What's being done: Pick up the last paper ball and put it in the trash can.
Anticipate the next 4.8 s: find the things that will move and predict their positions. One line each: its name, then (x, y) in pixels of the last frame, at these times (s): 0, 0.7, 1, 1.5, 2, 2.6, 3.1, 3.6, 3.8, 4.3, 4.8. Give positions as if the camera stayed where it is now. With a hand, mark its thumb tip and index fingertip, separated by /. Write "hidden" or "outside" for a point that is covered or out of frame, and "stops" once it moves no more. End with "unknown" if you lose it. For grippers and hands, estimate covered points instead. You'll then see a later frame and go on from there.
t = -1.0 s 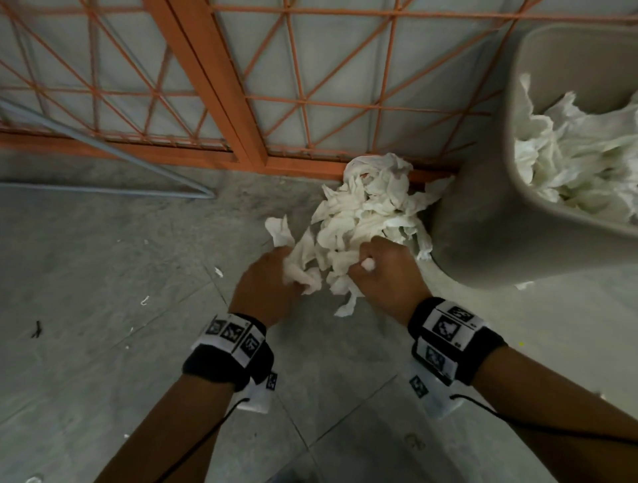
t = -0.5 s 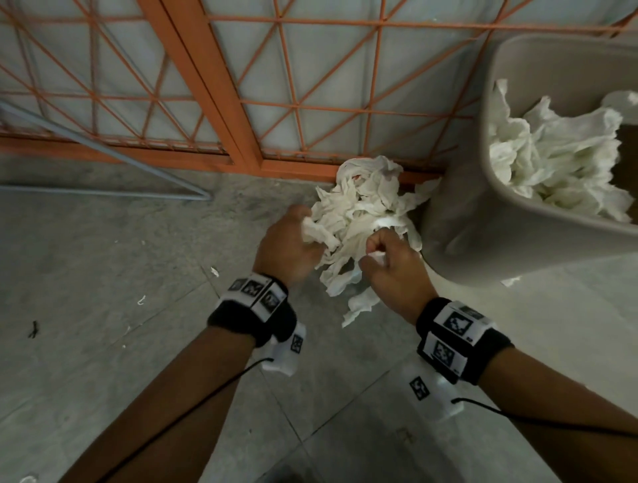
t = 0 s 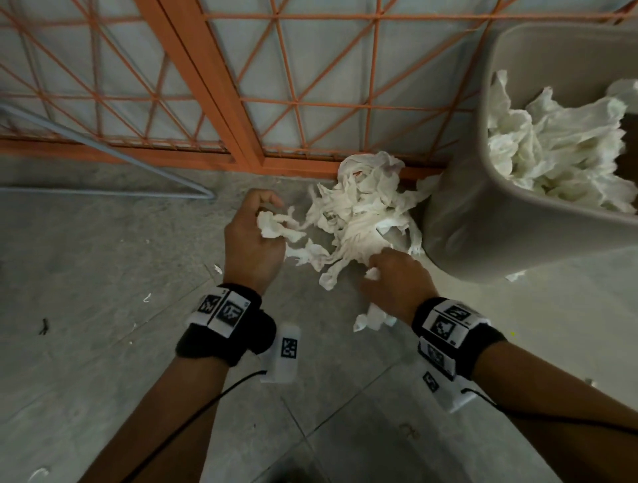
crumpled white paper bunch: (357, 214) (351, 216) (352, 221) (361, 221) (367, 227) (365, 232) (368, 232) (361, 234) (359, 232) (363, 218) (348, 217)
left hand: (282, 231)/(283, 212) (288, 286)/(284, 293) (281, 266)/(274, 259) (365, 371)/(352, 339) (324, 283)/(328, 264) (345, 265)/(332, 262) (354, 261)/(339, 252) (321, 269)/(323, 250) (335, 303)/(323, 293) (322, 245)/(334, 215) (322, 194)/(318, 188)
right hand: (361, 275)/(371, 276) (345, 255)/(343, 224) (348, 269)/(344, 246) (356, 285)/(355, 264) (421, 259)/(419, 256) (381, 308)/(370, 290) (381, 340)/(382, 308) (396, 323)/(392, 313) (365, 276)/(363, 240) (366, 261)/(380, 247) (370, 244)/(375, 202)

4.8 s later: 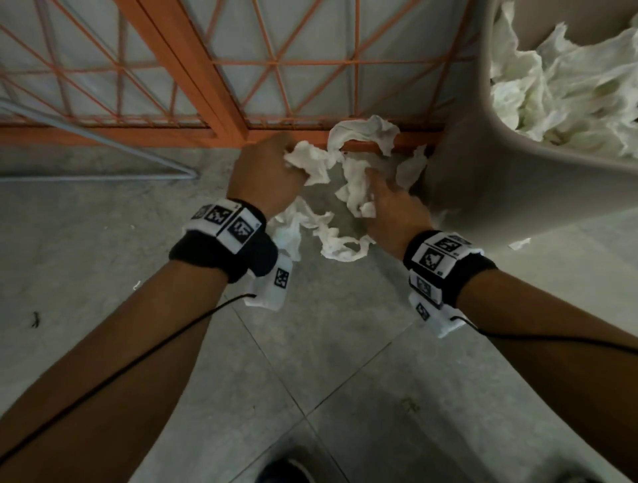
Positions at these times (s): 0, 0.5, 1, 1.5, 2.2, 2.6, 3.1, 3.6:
crumpled white paper bunch: (339, 189) (355, 193) (309, 205) (345, 246) (390, 289) (514, 175) outside outside
left hand: (309, 165)/(304, 160) (346, 145)/(336, 144) (266, 155)/(262, 163) (323, 244)/(304, 241) (389, 295)/(381, 281) (486, 132)/(512, 148) outside (598, 106)/(617, 97)
right hand: (365, 218)/(368, 172) (384, 235)/(378, 226) (360, 226)/(361, 214) (395, 232)/(380, 224) (390, 263)/(411, 257) (570, 132)/(579, 97) outside outside

